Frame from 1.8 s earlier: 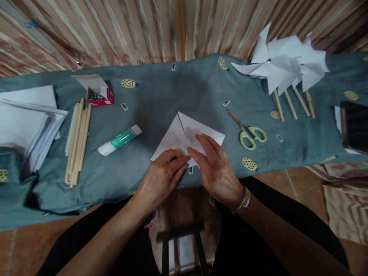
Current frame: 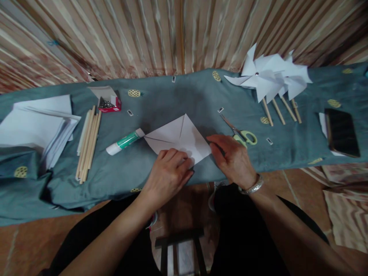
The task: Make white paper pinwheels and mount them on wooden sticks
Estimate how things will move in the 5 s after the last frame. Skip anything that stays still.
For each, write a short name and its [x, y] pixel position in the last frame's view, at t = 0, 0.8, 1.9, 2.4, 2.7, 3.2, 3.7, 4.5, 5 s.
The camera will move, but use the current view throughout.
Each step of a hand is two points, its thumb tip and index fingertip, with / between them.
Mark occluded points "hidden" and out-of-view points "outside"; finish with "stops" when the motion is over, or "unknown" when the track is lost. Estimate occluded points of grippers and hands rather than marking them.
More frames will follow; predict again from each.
white paper pinwheel without a stick: [180, 143] [183, 150] stops
left hand: [192, 170]/[192, 164] [180, 178]/[183, 176] [184, 182]/[190, 174] [183, 182]/[188, 174] [183, 182]/[188, 174] [183, 182]/[188, 174] [184, 181]/[188, 175] [184, 181]/[187, 176] [183, 181]/[189, 172]
right hand: [214, 145]/[204, 140] [209, 171]/[197, 161] [191, 158]/[189, 160] [189, 158]/[190, 160] [189, 158]/[190, 160] [188, 158]/[189, 160] [188, 160]/[180, 158] [187, 166]/[175, 159] [200, 144]/[191, 129]

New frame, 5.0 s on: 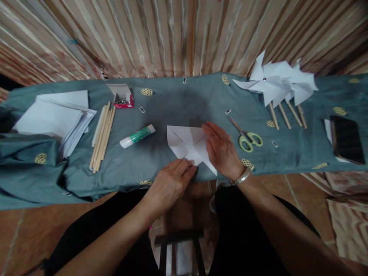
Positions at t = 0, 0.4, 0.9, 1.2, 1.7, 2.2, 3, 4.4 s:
left hand: [191, 175]/[196, 168] [179, 169]/[186, 165] [170, 159]/[177, 154] [168, 156]/[179, 149] [200, 175]/[200, 167] [199, 176]/[202, 172] [193, 176]/[196, 161] [193, 176]/[197, 172]
right hand: [209, 142]/[200, 127] [212, 138]/[206, 129] [215, 144]/[211, 138] [216, 151]/[212, 148] [213, 159]/[209, 157] [223, 157]/[217, 154] [202, 162]/[200, 161] [198, 159]/[197, 157]

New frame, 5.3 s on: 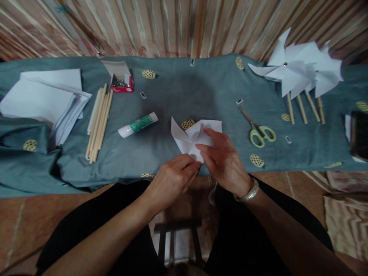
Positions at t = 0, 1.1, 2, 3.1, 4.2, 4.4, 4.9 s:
left hand: [198, 171]/[202, 167] [198, 171]/[200, 164] [192, 164]/[197, 159] [200, 165]/[202, 160] [200, 169]/[200, 166] stops
right hand: [205, 152]/[194, 149] [205, 157]/[192, 149] [226, 129]/[221, 119] [236, 143]/[228, 137] [205, 144]/[199, 145] stops

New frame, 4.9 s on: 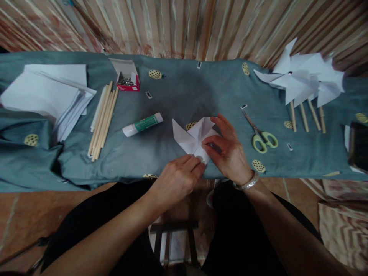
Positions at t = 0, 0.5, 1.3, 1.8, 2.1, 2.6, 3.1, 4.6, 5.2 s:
left hand: [201, 172]/[202, 170] [202, 172]/[202, 169] [201, 172]/[202, 169] [202, 172]/[202, 170] [202, 172]/[202, 170] [202, 172]/[202, 171] [202, 173]/[203, 170] [197, 156]/[202, 150] [199, 155]/[202, 150]
right hand: [208, 145]/[202, 147] [207, 145]/[203, 146] [206, 146]/[200, 145] [207, 146]/[200, 145] [207, 147]/[201, 145] [208, 149]/[196, 148] [209, 158]/[196, 146] [210, 152]/[195, 141] [210, 152]/[196, 145]

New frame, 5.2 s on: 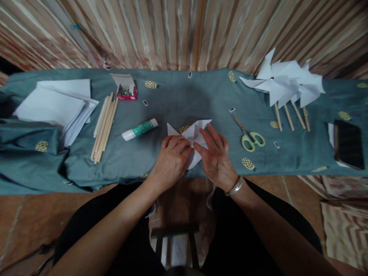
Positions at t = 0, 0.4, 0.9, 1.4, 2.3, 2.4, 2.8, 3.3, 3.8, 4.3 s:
left hand: [191, 155]/[195, 151] [191, 155]/[194, 152] [190, 155]/[194, 152] [191, 156]/[194, 150] [191, 155]/[193, 151] [191, 155]/[193, 151] [192, 154]/[193, 151] [189, 151]/[192, 146] [167, 148]/[166, 142] [173, 152]/[160, 132]
right hand: [201, 153]/[189, 146] [203, 153]/[191, 144] [201, 152]/[186, 144] [201, 151]/[189, 144] [200, 151]/[186, 144] [200, 152]/[186, 144] [203, 152]/[193, 147] [212, 154]/[198, 140] [208, 143]/[213, 128] [202, 140]/[208, 127]

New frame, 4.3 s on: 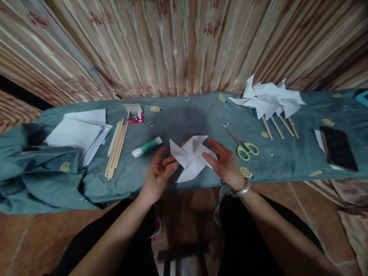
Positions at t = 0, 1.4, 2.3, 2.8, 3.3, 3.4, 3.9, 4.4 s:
white paper pinwheel without a stick: [192, 156] [185, 145] [166, 136] [152, 136] [141, 138] [142, 138] [146, 139] [148, 139]
left hand: [178, 165]/[165, 148] [185, 146]/[181, 142] [166, 137]/[166, 130] [151, 136]/[153, 132] [139, 137]/[142, 130] [139, 137]/[143, 130] [143, 138]/[145, 131] [146, 136]/[147, 128]
right hand: [202, 153]/[206, 141] [208, 139]/[205, 131] [175, 125]/[174, 127] [139, 120]/[137, 123] [131, 118]/[131, 120] [131, 118]/[133, 120] [128, 119]/[128, 111] [129, 119]/[129, 112]

